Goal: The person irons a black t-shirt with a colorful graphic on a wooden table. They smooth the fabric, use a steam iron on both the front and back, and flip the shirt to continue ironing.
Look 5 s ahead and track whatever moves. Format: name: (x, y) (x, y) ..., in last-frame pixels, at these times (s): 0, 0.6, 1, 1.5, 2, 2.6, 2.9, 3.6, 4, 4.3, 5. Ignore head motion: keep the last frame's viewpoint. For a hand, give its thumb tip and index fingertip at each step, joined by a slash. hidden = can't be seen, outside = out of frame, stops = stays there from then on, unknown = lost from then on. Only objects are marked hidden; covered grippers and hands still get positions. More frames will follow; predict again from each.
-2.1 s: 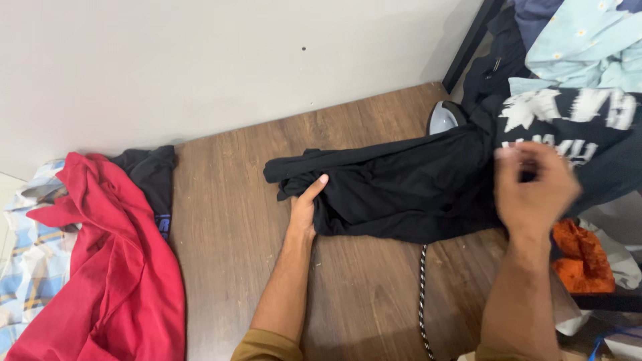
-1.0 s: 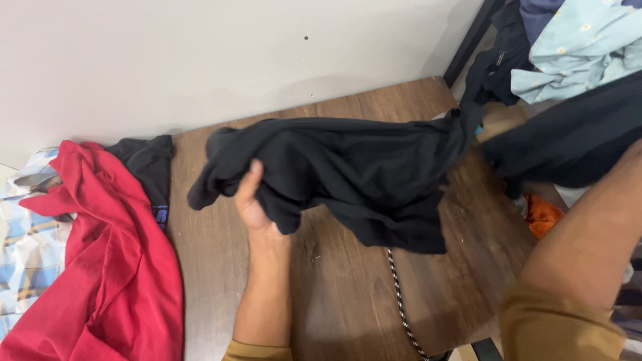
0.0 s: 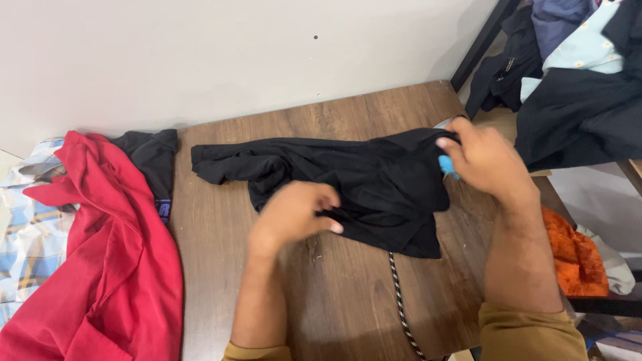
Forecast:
black t-shirt with colorful Cookies graphic: (346, 183) (336, 185) (323, 161) (328, 168) (309, 149) (336, 167) (339, 139) (349, 160) (342, 238) (285, 222) (312, 203)
gray and black corded iron: (446, 125) (446, 125) (446, 125) (446, 125) (446, 125) (447, 143) (458, 140) stops
left hand: (341, 231)/(333, 200) (327, 173)/(321, 154) (290, 151)/(298, 142) (283, 183)/(284, 145) (215, 181)/(212, 152) (265, 200)/(263, 165) (213, 179)/(213, 151) (165, 198)/(159, 190) (121, 187)/(107, 173) (131, 163)/(81, 147) (254, 213)/(221, 176)
right hand: (439, 144)/(444, 134) (415, 118)/(405, 91) (391, 136)/(393, 107) (475, 112)/(479, 106) (426, 119)/(447, 92) (464, 150)/(462, 121) (506, 112)/(531, 99) (499, 110)/(580, 79) (519, 156)/(608, 123) (507, 190)/(578, 158) (387, 194)/(398, 169)

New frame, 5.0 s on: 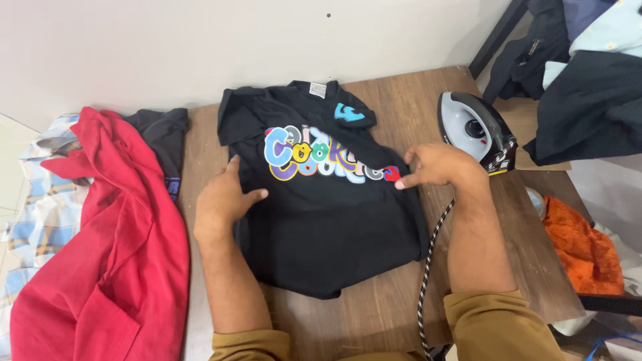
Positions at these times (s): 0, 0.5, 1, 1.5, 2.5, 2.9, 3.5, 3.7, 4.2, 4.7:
black t-shirt with colorful Cookies graphic: (321, 191) (324, 186) (327, 182) (330, 191) (345, 223) (337, 217) (331, 221) (331, 221) (331, 221) (325, 232)
gray and black corded iron: (476, 132) (476, 132) (476, 132) (476, 132) (476, 132) (476, 132) (466, 131) (459, 135) (327, 171) (329, 167)
left hand: (262, 197)/(231, 158) (248, 228)/(223, 188) (270, 268)/(258, 229) (259, 259)/(247, 233) (260, 155)/(230, 129) (178, 114)/(181, 94) (253, 150)/(216, 131) (254, 151)/(217, 131) (289, 145)/(287, 132) (297, 155)/(304, 141)
right hand: (398, 187)/(412, 161) (408, 135)/(420, 117) (396, 210)/(421, 169) (446, 203)/(447, 182) (416, 119)/(417, 96) (415, 117)/(421, 106) (471, 119)/(486, 90) (452, 121)/(465, 86) (334, 152)/(334, 121) (393, 254)/(388, 241)

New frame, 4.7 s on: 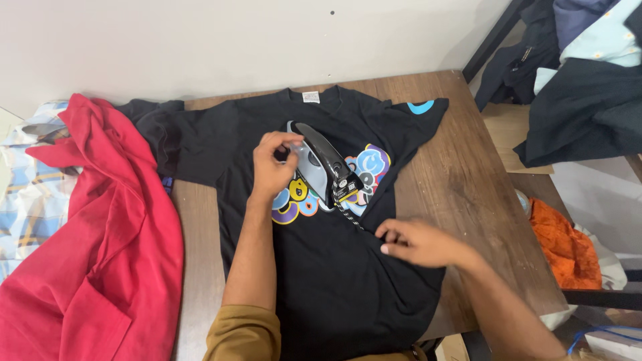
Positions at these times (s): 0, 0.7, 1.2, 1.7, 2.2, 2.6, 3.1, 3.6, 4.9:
black t-shirt with colorful Cookies graphic: (321, 229) (319, 230) (315, 224) (311, 225) (325, 225) (328, 224) (337, 219) stops
left hand: (293, 152)/(301, 138) (366, 232)/(368, 230) (366, 266)/(375, 259) (385, 279)/(395, 268) (393, 287)/(439, 266) (295, 195)/(295, 191) (240, 145)/(237, 134) (247, 148)/(239, 131) (248, 149)/(241, 133)
right hand: (385, 252)/(381, 239) (386, 272)/(391, 260) (393, 305)/(380, 269) (431, 282)/(440, 281) (433, 261)/(415, 253) (425, 136)/(443, 127) (455, 81)/(472, 73) (448, 99)/(465, 77) (425, 286)/(423, 273)

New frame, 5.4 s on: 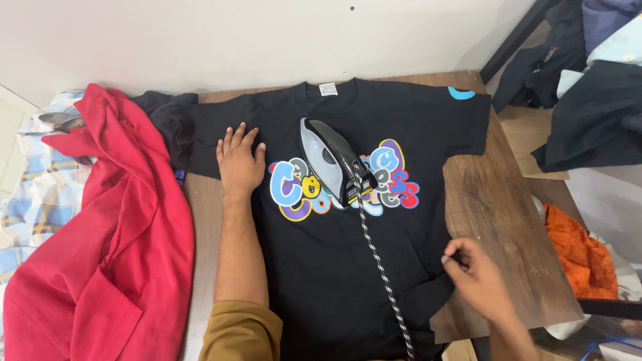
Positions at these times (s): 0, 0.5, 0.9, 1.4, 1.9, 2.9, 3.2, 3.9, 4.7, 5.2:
gray and black corded iron: (334, 162) (334, 162) (334, 162) (334, 162) (325, 151) (361, 183) (355, 172) (371, 160) (386, 165) (377, 146)
left hand: (261, 146)/(255, 129) (262, 146)/(255, 130) (262, 146)/(255, 130) (262, 144)/(249, 127) (262, 142)/(241, 124) stops
right hand: (444, 262)/(449, 251) (475, 290)/(463, 289) (512, 300)/(514, 305) (368, 160)/(368, 146) (316, 135)/(313, 111) (366, 175)/(342, 153) (358, 165)/(337, 142) (367, 145)/(363, 119) (392, 153)/(379, 126) (382, 126)/(382, 108)

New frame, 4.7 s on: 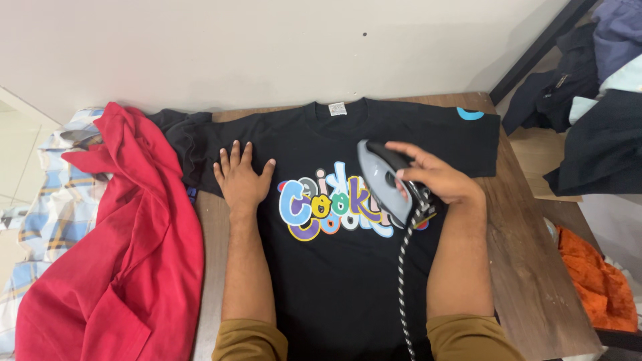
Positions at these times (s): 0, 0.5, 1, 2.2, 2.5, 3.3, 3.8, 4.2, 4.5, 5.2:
gray and black corded iron: (393, 183) (384, 164) (376, 194) (314, 190) (297, 168) (285, 170) (286, 175) (302, 193) (318, 193) (402, 178)
left hand: (271, 162)/(246, 143) (271, 161)/(245, 142) (271, 162)/(245, 143) (262, 155)/(244, 143) (250, 148)/(242, 134) (256, 148)/(260, 135) (251, 148)/(256, 136) (266, 152)/(271, 142) (277, 160)/(276, 146) (292, 168)/(284, 146)
right hand: (399, 174)/(386, 146) (389, 147)/(390, 128) (383, 181)/(365, 163) (312, 178)/(306, 155) (291, 150)/(294, 131) (274, 151)/(278, 129) (273, 159)/(273, 131) (287, 176)/(282, 151) (307, 180)/(297, 156) (402, 163)/(393, 139)

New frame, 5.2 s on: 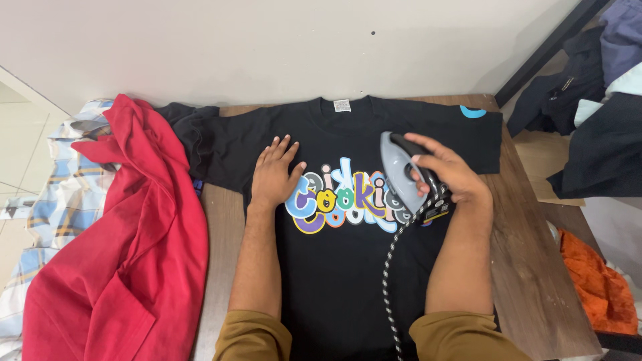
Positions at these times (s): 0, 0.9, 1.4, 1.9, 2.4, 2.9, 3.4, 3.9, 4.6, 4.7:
gray and black corded iron: (412, 176) (367, 203) (354, 210) (327, 248) (322, 254) (340, 309) (357, 225) (366, 274) (383, 199) (385, 213)
left hand: (303, 164)/(295, 142) (298, 163)/(297, 149) (290, 166)/(286, 149) (267, 169)/(273, 157) stops
right hand: (414, 161)/(405, 138) (375, 196)/(349, 178) (357, 201)/(330, 182) (333, 246)/(296, 237) (326, 255)/(291, 239) (353, 317)/(309, 315) (352, 219)/(329, 199) (383, 278)/(341, 273) (380, 183)/(372, 162) (381, 202)/(365, 181)

